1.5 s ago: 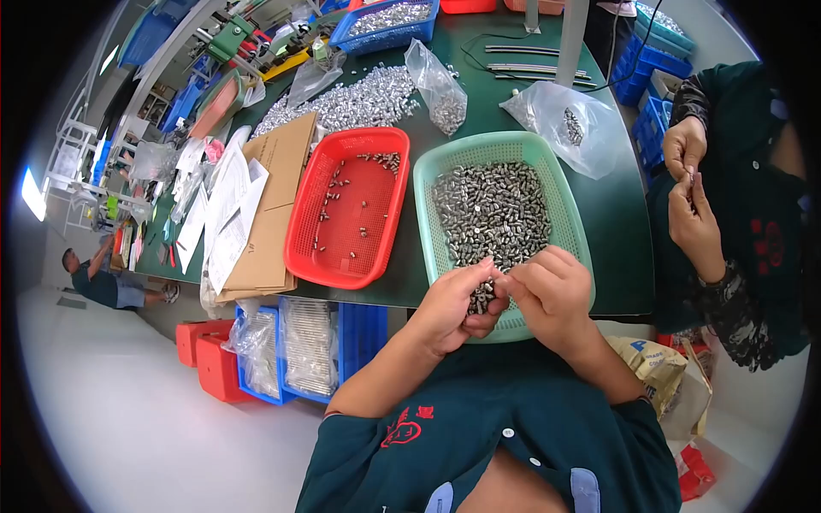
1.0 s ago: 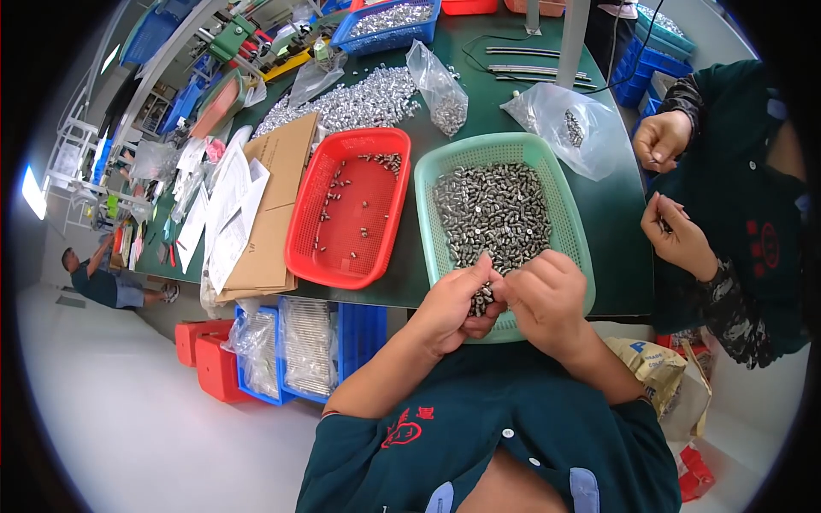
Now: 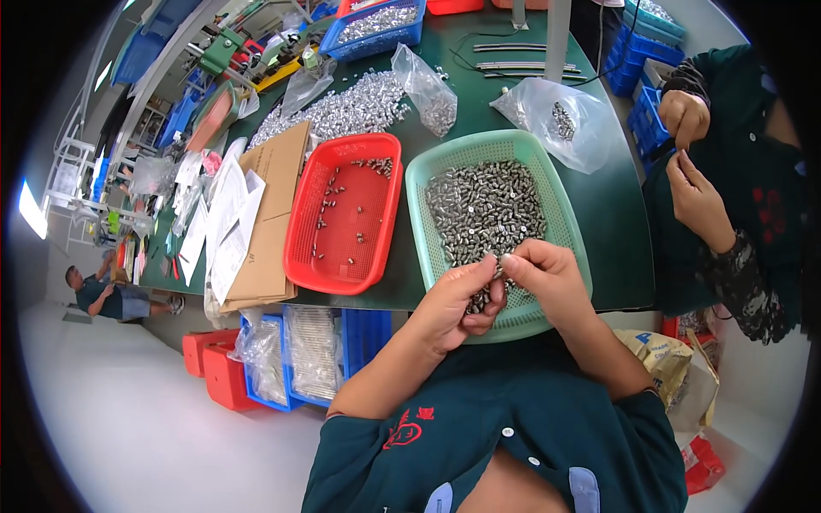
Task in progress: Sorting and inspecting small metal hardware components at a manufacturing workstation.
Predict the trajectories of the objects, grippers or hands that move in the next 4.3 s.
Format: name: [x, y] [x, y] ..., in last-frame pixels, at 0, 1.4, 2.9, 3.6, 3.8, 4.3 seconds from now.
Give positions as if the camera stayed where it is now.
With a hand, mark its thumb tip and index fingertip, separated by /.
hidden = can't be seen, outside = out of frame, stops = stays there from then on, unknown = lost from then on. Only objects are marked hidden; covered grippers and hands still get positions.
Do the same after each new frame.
thin metal gauge pin: [500, 265] [496, 265] [501, 269] [498, 263] [521, 244] [499, 267]
right hand: [507, 260]/[509, 274] [503, 264]/[512, 272] [510, 266]/[518, 266] [502, 267]/[510, 271] [524, 245]/[532, 256] [511, 263]/[519, 266]

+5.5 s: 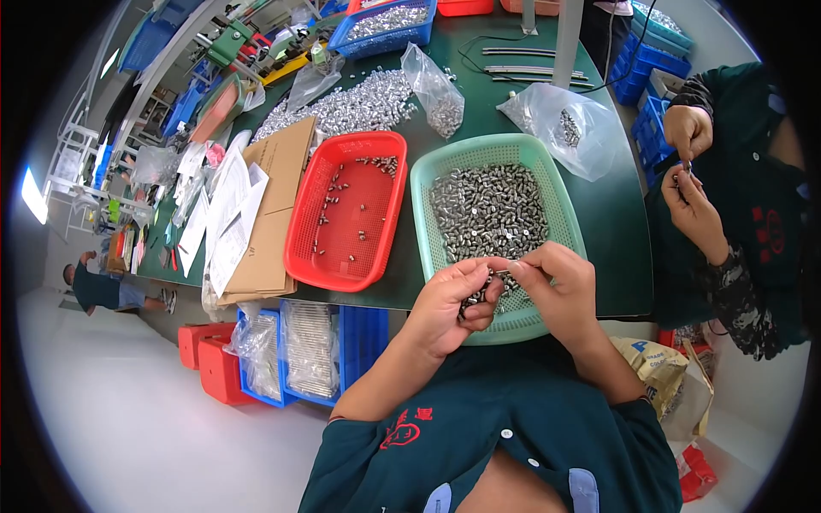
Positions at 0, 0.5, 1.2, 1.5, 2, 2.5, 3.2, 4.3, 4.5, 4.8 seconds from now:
thin metal gauge pin: [504, 271] [496, 273] [527, 262] [505, 277] [509, 269] [509, 266] [513, 266] [510, 263] [510, 264] [500, 268]
left hand: [483, 266]/[504, 266] [485, 269]/[501, 282] [474, 251]/[498, 285] [485, 269]/[509, 270] [487, 268]/[512, 257] [486, 267]/[509, 258] [483, 267]/[494, 266] [481, 263]/[508, 253] stops
right hand: [514, 268]/[525, 270] [504, 273]/[518, 277] [535, 256]/[544, 261] [517, 268]/[524, 271] [521, 263]/[519, 268] [520, 266]/[522, 273] [528, 261]/[529, 266] [523, 261]/[525, 264] [518, 263]/[519, 265] [509, 271]/[515, 270]

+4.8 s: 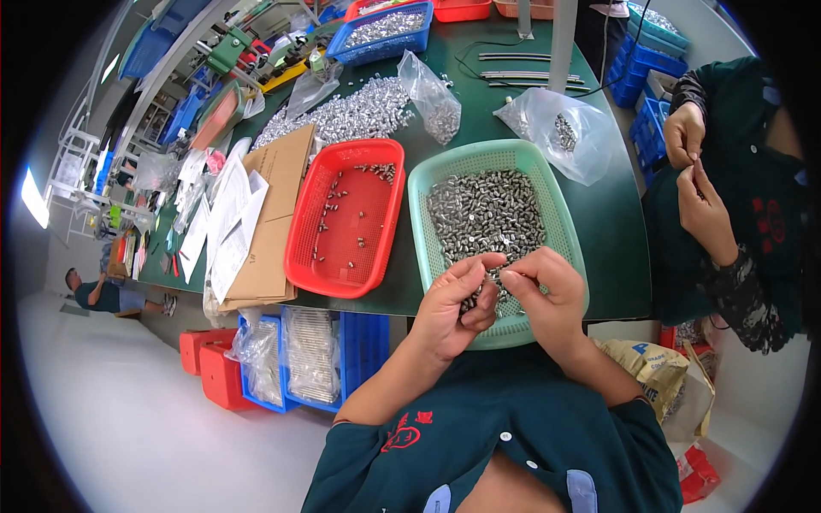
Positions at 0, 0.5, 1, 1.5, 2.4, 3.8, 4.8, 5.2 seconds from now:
handful of small metal parts: [470, 301] [476, 300] [478, 301] [468, 298] [473, 295] [420, 271] [477, 298] [480, 303]
thin metal gauge pin: [496, 273] [504, 272] [498, 270] [513, 273] [500, 270] [527, 253] [498, 273] [507, 269]
left hand: [475, 264]/[499, 260] [483, 262]/[505, 256] [489, 268]/[510, 255] [470, 255]/[496, 252] [478, 257]/[498, 259] [409, 232]/[429, 249] [484, 264]/[513, 255] [491, 267]/[507, 266]
right hand: [506, 276]/[512, 275] [512, 270]/[516, 274] [507, 268]/[506, 276] [518, 272]/[528, 273] [506, 274]/[512, 277] [536, 247]/[536, 253] [512, 272]/[519, 273] [517, 267]/[518, 271]

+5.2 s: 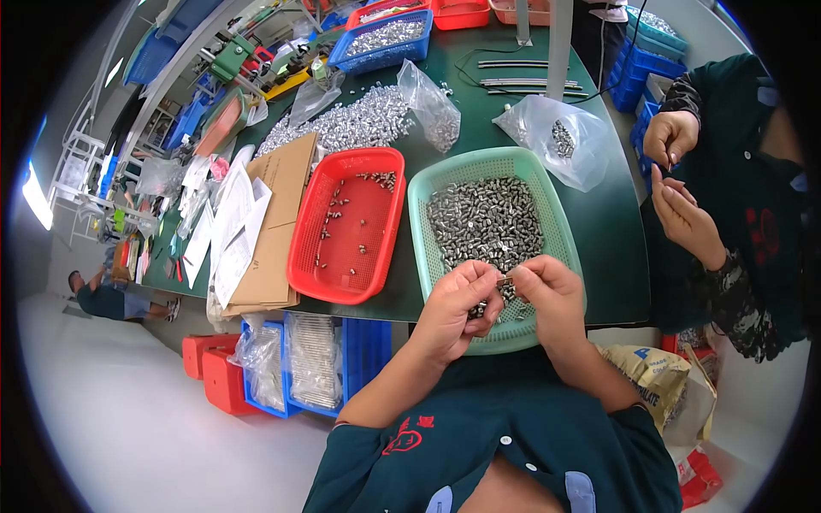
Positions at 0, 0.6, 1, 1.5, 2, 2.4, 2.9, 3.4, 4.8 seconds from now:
handful of small metal parts: [477, 309] [478, 312] [475, 310] [398, 259] [470, 304] [471, 308] [470, 301] [475, 299] [470, 310]
thin metal gauge pin: [504, 276] [503, 279] [505, 275] [524, 268] [503, 277] [496, 284] [504, 276] [497, 277] [489, 288]
left hand: [489, 273]/[504, 273] [490, 267]/[492, 299] [490, 274]/[500, 294] [377, 227]/[411, 233] [474, 267]/[486, 276] [479, 271]/[481, 283] [471, 262]/[489, 274] [473, 261]/[486, 271] [477, 275]/[487, 280]
right hand: [514, 273]/[515, 278] [508, 281]/[514, 283] [519, 267]/[520, 276] [529, 265]/[528, 270] [514, 279]/[515, 281] [506, 285]/[512, 283] [516, 264]/[515, 275] [508, 278]/[514, 278] [503, 286]/[510, 284]

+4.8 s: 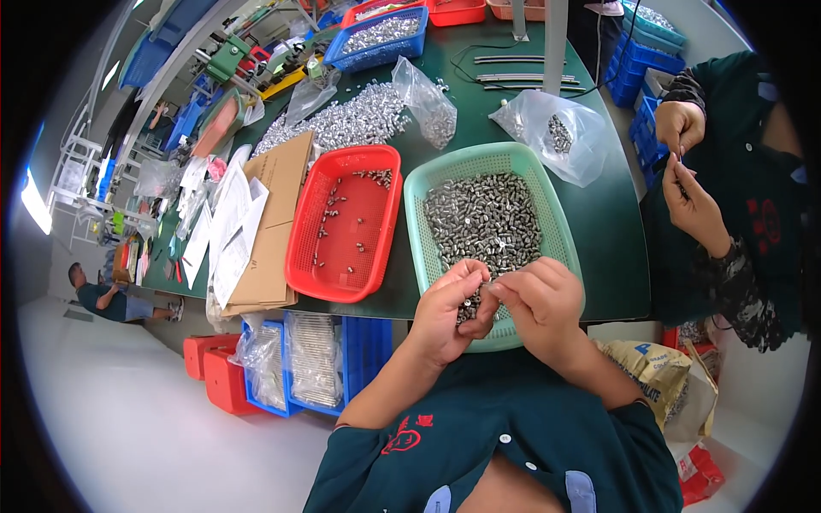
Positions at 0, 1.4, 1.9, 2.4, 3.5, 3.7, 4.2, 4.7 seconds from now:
thin metal gauge pin: [488, 285] [501, 271] [502, 273] [499, 274] [520, 262] [510, 270] [489, 280] [490, 284]
left hand: [475, 271]/[485, 276] [468, 258]/[491, 269] [473, 270]/[489, 268] [475, 276]/[481, 279] [461, 261]/[490, 263] [464, 263]/[492, 263] [464, 259]/[502, 267] [471, 262]/[506, 270]
right hand: [501, 282]/[508, 280] [512, 263]/[514, 279] [515, 269]/[524, 275] [509, 270]/[510, 278] [528, 256]/[530, 264] [523, 265]/[528, 267] [500, 282]/[507, 277] [502, 284]/[504, 279]

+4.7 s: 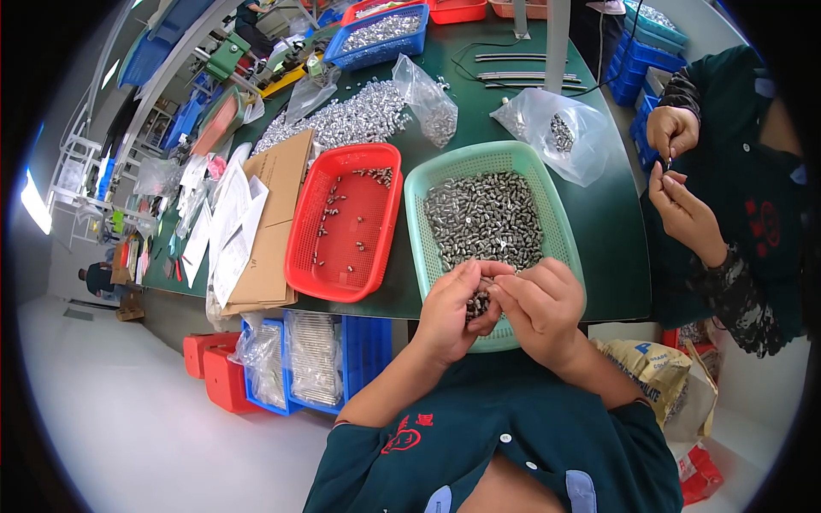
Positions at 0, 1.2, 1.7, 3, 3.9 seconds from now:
handful of small metal parts: [477, 303] [470, 308] [453, 305] [477, 308] [460, 295]
thin metal gauge pin: [490, 285] [485, 290] [503, 270] [491, 279] [513, 268]
left hand: [471, 262]/[506, 270] [474, 271]/[502, 267] [455, 259]/[491, 257] [484, 253]/[513, 258] [465, 271]/[479, 259]
right hand: [503, 284]/[505, 279] [501, 288]/[505, 283] [520, 270]/[533, 276] [500, 279]/[496, 285] [520, 269]/[526, 267]

